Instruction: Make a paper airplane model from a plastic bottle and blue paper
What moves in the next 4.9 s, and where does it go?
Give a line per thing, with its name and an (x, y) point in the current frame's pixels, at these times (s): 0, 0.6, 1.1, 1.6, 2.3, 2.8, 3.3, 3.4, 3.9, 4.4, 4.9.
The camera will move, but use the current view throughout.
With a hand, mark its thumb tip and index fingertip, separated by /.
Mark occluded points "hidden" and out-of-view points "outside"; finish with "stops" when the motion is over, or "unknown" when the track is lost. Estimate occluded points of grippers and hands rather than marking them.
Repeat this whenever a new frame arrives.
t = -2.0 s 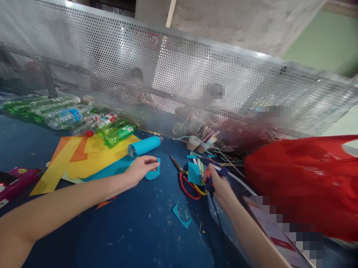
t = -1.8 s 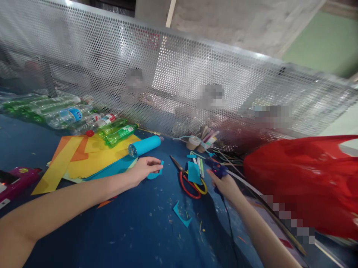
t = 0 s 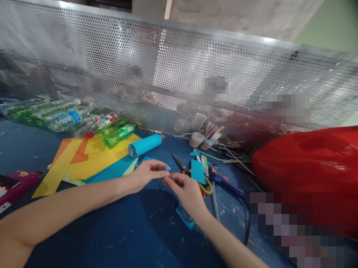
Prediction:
thin rolled blue paper tube: (167, 170) (168, 172) (167, 174) (167, 174) (176, 166) (168, 172) stops
left hand: (170, 174)/(169, 170) (169, 173)/(170, 172) (169, 174)/(169, 173) (168, 175)/(168, 173) (161, 160)/(156, 168) (168, 173)/(167, 168) (167, 172)/(167, 172) (167, 173)/(167, 171) (167, 171)/(167, 170) (167, 169)/(167, 171) (157, 161)/(153, 170)
right hand: (166, 178)/(164, 180) (168, 178)/(167, 178) (169, 178)/(166, 180) (170, 177)/(168, 177) (176, 171)/(176, 171) (170, 176)/(171, 178) (169, 176)/(169, 176) (169, 176)/(169, 176) (169, 176)/(169, 178) (169, 174)/(168, 178) (170, 174)/(169, 177)

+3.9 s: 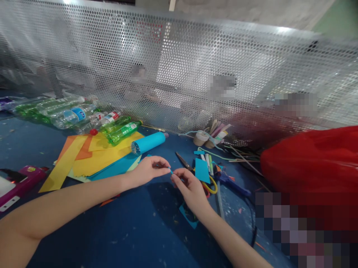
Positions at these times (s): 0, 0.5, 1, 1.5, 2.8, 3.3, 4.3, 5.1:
thin rolled blue paper tube: (171, 172) (171, 172) (171, 170) (185, 164) (176, 176) (174, 175) (171, 173) (174, 168)
left hand: (170, 170)/(170, 169) (170, 168)/(170, 169) (160, 159)/(156, 168) (167, 165)/(167, 169) (173, 174)/(174, 173) (172, 175)/(174, 174) (167, 170)/(169, 171) (159, 157)/(159, 171)
right hand: (172, 174)/(172, 177) (172, 173)/(171, 176) (173, 172)/(172, 175) (186, 165)/(185, 166) (176, 177)/(174, 174) (175, 177)/(173, 176) (174, 175)/(174, 177) (177, 171)/(179, 176)

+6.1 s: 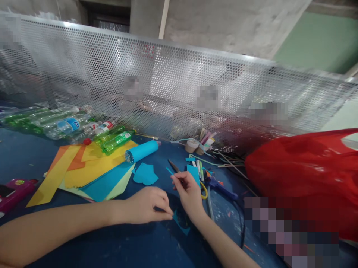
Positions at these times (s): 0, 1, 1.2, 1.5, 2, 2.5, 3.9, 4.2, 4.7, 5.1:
thin rolled blue paper tube: (170, 173) (166, 180) (166, 180) (165, 181) (164, 181) (166, 180) (171, 170) stops
small blue paper rectangle: (146, 173) hidden hidden hidden hidden hidden (157, 178) (159, 178) (161, 176) (162, 175)
left hand: (173, 218)/(167, 220) (163, 178)/(165, 180) (163, 178)/(165, 179) (162, 180)/(164, 180) (161, 180)/(166, 180) (161, 179)/(162, 180) (155, 179)/(158, 170) (159, 179)/(158, 170) (162, 179)/(157, 181) (162, 180)/(160, 179)
right hand: (173, 177)/(174, 178) (168, 183)/(166, 179) (168, 183)/(164, 180) (167, 182)/(165, 183) (167, 182)/(166, 181) (167, 182)/(168, 177) (167, 186)/(165, 180) (163, 188)/(160, 188) (165, 186)/(164, 184) (166, 185)/(165, 183)

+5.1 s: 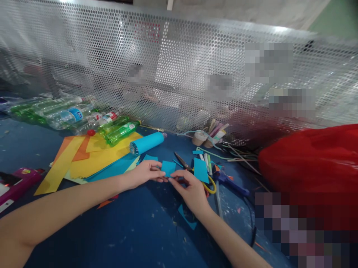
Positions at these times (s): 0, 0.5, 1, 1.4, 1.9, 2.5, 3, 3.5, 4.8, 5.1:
small blue paper rectangle: (168, 169) (169, 170) (169, 171) (168, 169) (170, 169) (167, 176) stops
left hand: (168, 174)/(165, 172) (169, 179)/(170, 177) (170, 176)/(169, 178) (168, 174)/(168, 169) (166, 173)/(164, 160) (165, 181)/(164, 182) stops
right hand: (172, 178)/(171, 177) (172, 177)/(171, 179) (172, 177)/(173, 176) (172, 180)/(167, 177) (174, 177)/(169, 177) (171, 182)/(168, 184) stops

